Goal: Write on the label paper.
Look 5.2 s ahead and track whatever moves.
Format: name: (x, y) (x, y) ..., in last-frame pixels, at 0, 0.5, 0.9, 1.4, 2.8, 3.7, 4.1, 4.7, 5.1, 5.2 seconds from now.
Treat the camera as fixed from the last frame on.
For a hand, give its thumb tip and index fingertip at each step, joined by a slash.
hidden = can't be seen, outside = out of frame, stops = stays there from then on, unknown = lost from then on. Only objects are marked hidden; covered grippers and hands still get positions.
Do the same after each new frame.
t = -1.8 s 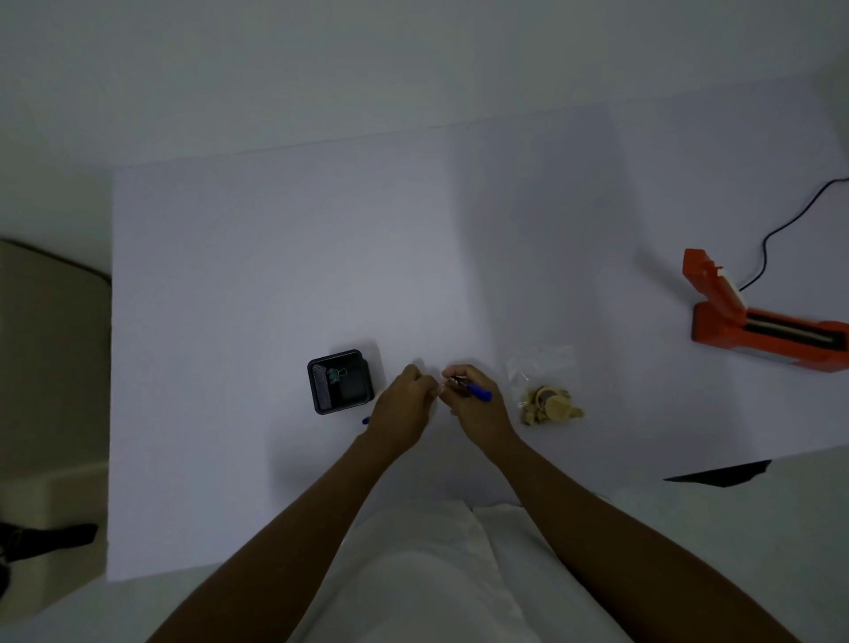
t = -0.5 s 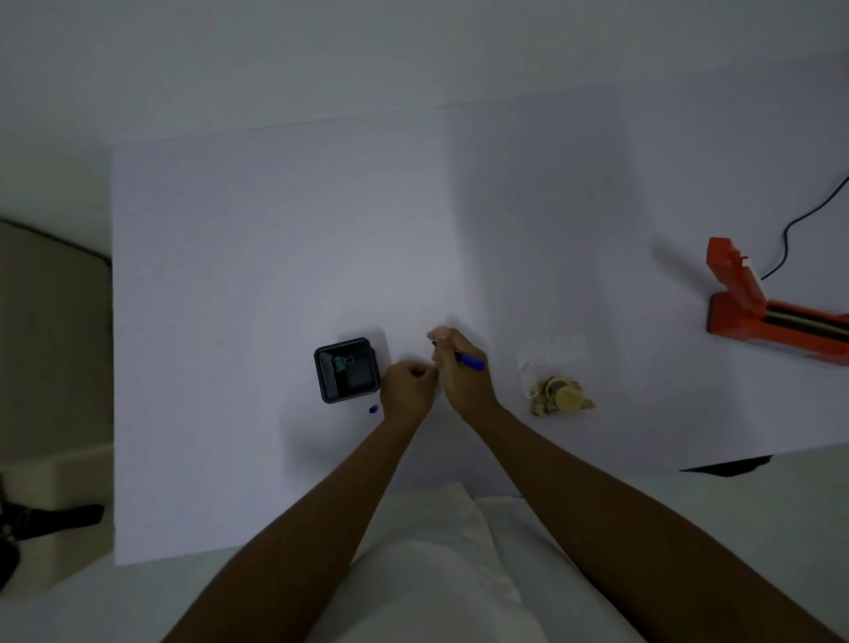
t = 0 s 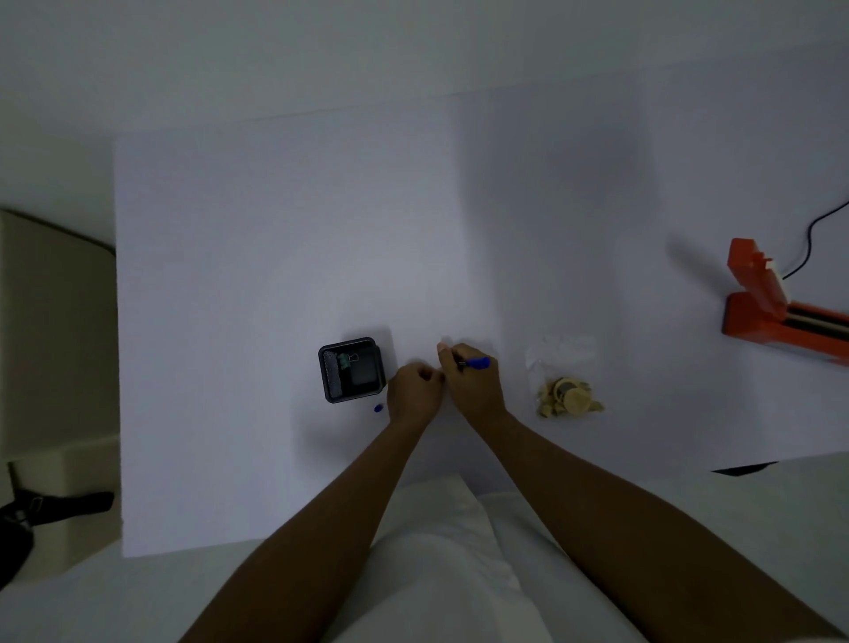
blue marker pen: (468, 363) (468, 369) (467, 368) (466, 364) (471, 368) (474, 371) (473, 375) stops
right hand: (445, 347)/(453, 375) (446, 354)/(455, 381) (446, 356)/(457, 382) (448, 353)/(458, 380) (448, 356)/(458, 384) (454, 358)/(464, 385) (454, 360)/(462, 387) (450, 368)/(457, 394) stops

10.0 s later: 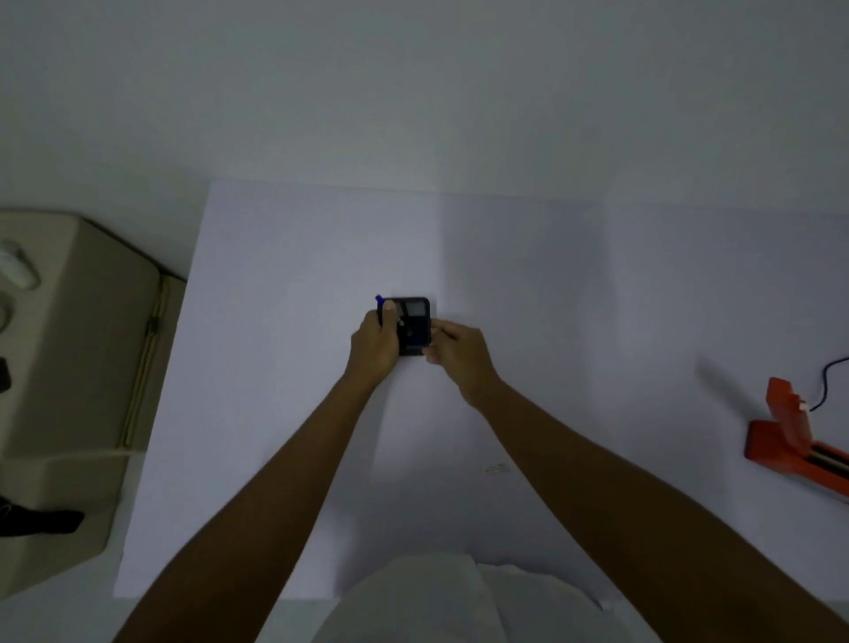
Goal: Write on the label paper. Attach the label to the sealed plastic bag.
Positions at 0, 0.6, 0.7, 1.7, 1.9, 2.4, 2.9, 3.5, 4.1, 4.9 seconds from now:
blue marker pen: (393, 313) (401, 270) stops
black mesh pen holder: (409, 326) (416, 283) stops
small white label: (497, 469) (497, 469) (497, 469) (497, 469) (497, 472) (494, 476) (496, 480) (490, 482) (490, 460) (464, 438)
white label backing paper: hidden hidden hidden hidden hidden hidden hidden hidden (468, 444) (430, 418)
left hand: (390, 299)/(401, 323) (392, 256)/(385, 277) (400, 274)/(387, 277) (484, 475)/(484, 471) (485, 476)/(485, 471) (489, 478)/(490, 479) (497, 485)/(499, 481) (487, 480)/(491, 477) (471, 456)/(485, 466) (428, 422)/(436, 432)
right hand: (434, 335)/(424, 324) (447, 294)/(439, 286) (461, 312)/(454, 302) (513, 482)/(511, 458) (511, 480)/(510, 461) (500, 484)/(506, 463) (500, 487)/(503, 473) (494, 489)/(501, 471) (498, 464)/(502, 448) (478, 439)/(479, 434)

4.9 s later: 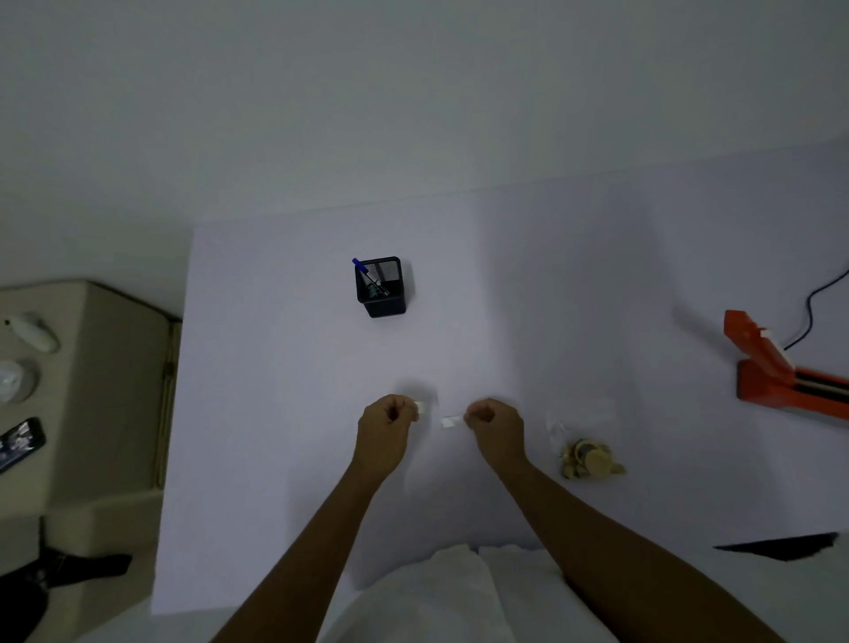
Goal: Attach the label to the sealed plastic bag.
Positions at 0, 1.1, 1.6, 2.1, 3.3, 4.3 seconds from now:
small white label: (452, 422) (601, 429) (588, 419) stops
white label backing paper: (419, 408) (451, 422) stops
left hand: (408, 408)/(416, 417) (555, 427)/(564, 428) (579, 424)/(572, 420) (577, 425)/(571, 423) (582, 418)/(575, 431) (583, 418)/(567, 428)
right hand: (466, 420)/(466, 415) (611, 430)/(609, 427) (602, 412)/(599, 410) (594, 412)/(596, 414) (596, 425)/(598, 425) (591, 420)/(616, 416)

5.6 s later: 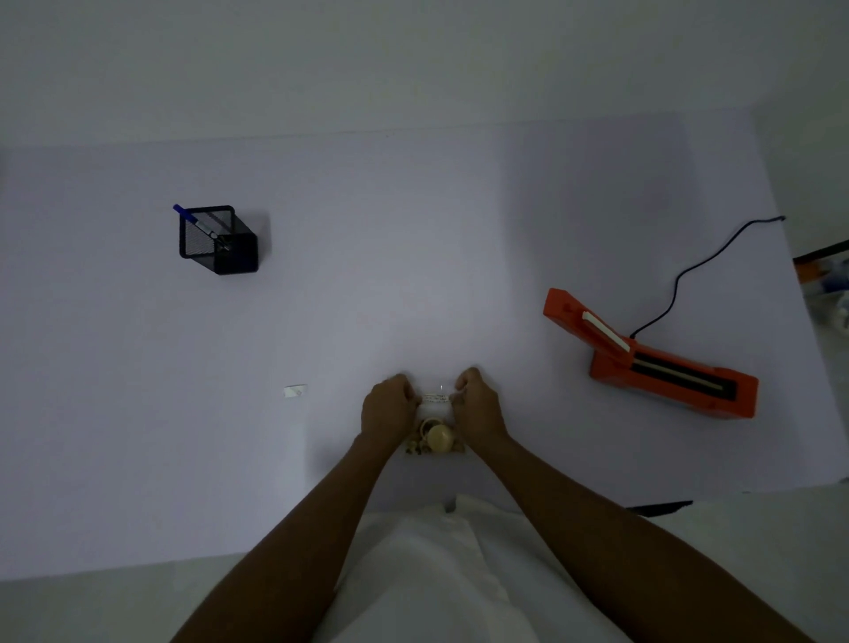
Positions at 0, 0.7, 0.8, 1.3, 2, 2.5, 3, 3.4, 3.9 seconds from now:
small white label: (435, 398) (427, 349) (418, 318) (396, 228) stops
clear plastic bag of brass parts: (435, 424) (430, 373) (421, 341) (397, 248) stops
orange heat sealer: (653, 373) (653, 373) (653, 373) (653, 373) (653, 373) (653, 373) (646, 357) (637, 271) (623, 221)
left hand: (418, 396)/(410, 400) (395, 398)/(395, 391) (389, 373)/(388, 362) (373, 279)/(365, 270) (476, 355)/(461, 342) (637, 374)/(596, 363) (650, 344)/(629, 353) (638, 247)/(631, 262) (618, 196)/(614, 208)
right hand: (461, 400)/(458, 394) (457, 384)/(455, 383) (446, 350)/(445, 349) (427, 266)/(422, 256) (506, 362)/(501, 348) (684, 434)/(694, 420) (731, 414)/(730, 390) (716, 311)/(710, 296) (702, 253)/(699, 237)

